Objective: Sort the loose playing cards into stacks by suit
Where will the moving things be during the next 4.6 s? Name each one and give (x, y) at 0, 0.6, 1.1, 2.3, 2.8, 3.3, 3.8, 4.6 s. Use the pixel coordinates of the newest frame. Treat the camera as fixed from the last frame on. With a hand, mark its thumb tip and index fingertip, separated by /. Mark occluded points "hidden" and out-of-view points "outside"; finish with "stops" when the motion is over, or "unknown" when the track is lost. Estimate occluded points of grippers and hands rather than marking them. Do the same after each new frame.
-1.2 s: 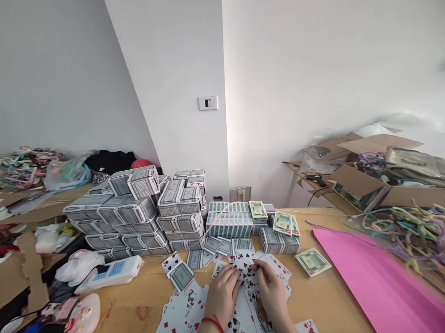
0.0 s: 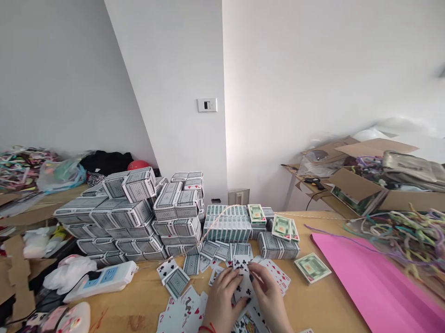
club playing cards held together: (243, 278) (246, 283) (234, 273) (238, 275) (238, 284) stops
left hand: (243, 300)/(245, 277) (246, 308)/(242, 272) (228, 284)/(227, 264) (233, 278)/(230, 290) (230, 278)/(224, 291) (235, 281)/(225, 297) (235, 282)/(226, 301) (227, 277)/(236, 281)
right hand: (254, 279)/(248, 269) (264, 298)/(262, 281) (261, 276)/(265, 284) (250, 280)/(246, 277) (248, 284)/(245, 288) (251, 281)/(250, 290) (251, 282)/(246, 282) (251, 283)/(247, 284)

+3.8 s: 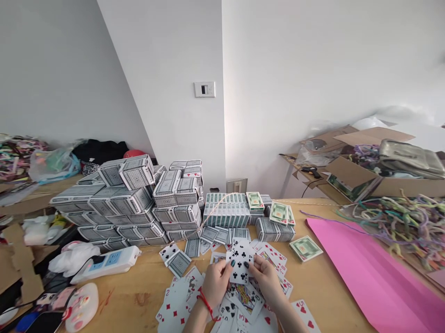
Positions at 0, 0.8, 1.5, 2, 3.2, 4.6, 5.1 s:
left hand: (234, 263)/(225, 279) (227, 258)/(235, 262) (234, 262)/(239, 263) (236, 262)/(235, 267) (232, 262)/(235, 270) (231, 261)/(228, 278) (238, 275)/(243, 261)
right hand: (249, 262)/(244, 262) (249, 263)/(245, 264) (248, 265)/(246, 269) (248, 265)/(245, 266) (244, 265)/(250, 272) (245, 264)/(247, 272) (242, 268)/(249, 277)

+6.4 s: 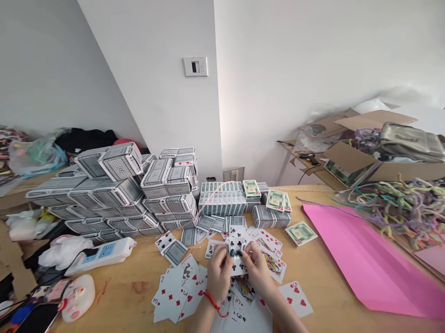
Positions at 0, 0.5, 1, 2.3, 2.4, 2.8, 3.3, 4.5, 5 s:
club playing cards held together: (237, 256) (230, 261) (235, 255) (236, 263) (236, 263) (237, 264) (237, 264) (238, 266) (237, 268)
right hand: (241, 252)/(247, 260) (235, 265)/(238, 270) (244, 249)/(242, 251) (244, 252)/(242, 251) (244, 252)/(242, 252) (245, 252)/(245, 253) (244, 252)/(245, 251) (243, 253)/(240, 250) (243, 254)/(240, 254)

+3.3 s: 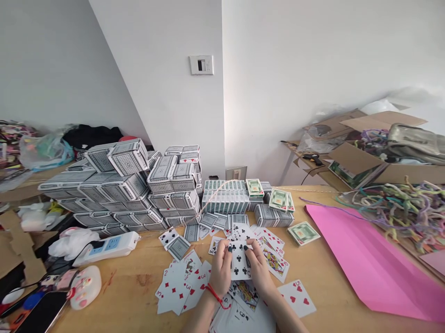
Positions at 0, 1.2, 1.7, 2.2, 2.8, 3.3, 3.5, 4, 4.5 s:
club playing cards held together: (239, 260) (240, 262) (239, 264) (238, 267) (238, 253) (238, 268) (235, 254) (240, 243) (239, 256)
left hand: (230, 251)/(233, 253) (231, 252)/(234, 253) (230, 252)/(234, 252) (229, 256)/(234, 261) (238, 254)/(236, 248) (234, 249)/(228, 264) (227, 242)/(225, 255) (238, 252)/(238, 259) (236, 249)/(236, 255)
right hand: (246, 249)/(247, 248) (246, 250)/(243, 247) (245, 251)/(243, 251) (247, 246)/(244, 258) (244, 249)/(241, 255) (245, 250)/(245, 259) (250, 245)/(245, 251) (254, 242)/(250, 246) (245, 248)/(246, 258)

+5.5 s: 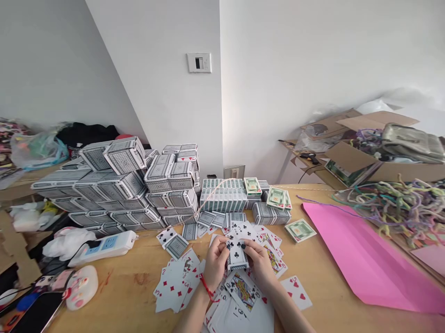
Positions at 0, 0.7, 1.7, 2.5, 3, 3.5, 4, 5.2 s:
club playing cards held together: (237, 252) (238, 258) (237, 259) (237, 261) (233, 254) (235, 248) (238, 250) (238, 252)
left hand: (230, 248)/(230, 247) (229, 251)/(234, 254) (237, 248)/(233, 258) (234, 246)/(233, 257) (227, 240)/(229, 244) (230, 247)/(236, 239) (229, 246)/(235, 240) (226, 241)/(228, 239)

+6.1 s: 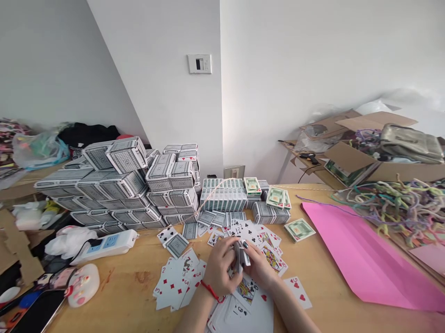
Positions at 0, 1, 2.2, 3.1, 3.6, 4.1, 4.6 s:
club playing cards held together: (241, 255) (239, 250) (238, 250) (243, 253) (244, 253) (252, 244) (242, 249)
left hand: (239, 268)/(246, 249) (236, 260)/(239, 240) (238, 259)/(240, 240) (236, 265)/(242, 247) (237, 267)/(244, 248) (231, 250)/(233, 239) (236, 253)/(233, 255)
right hand: (243, 246)/(240, 247) (246, 245)/(246, 232) (246, 254)/(243, 238) (241, 258)/(238, 240) (240, 256)/(239, 241) (243, 250)/(245, 231) (234, 264)/(241, 230)

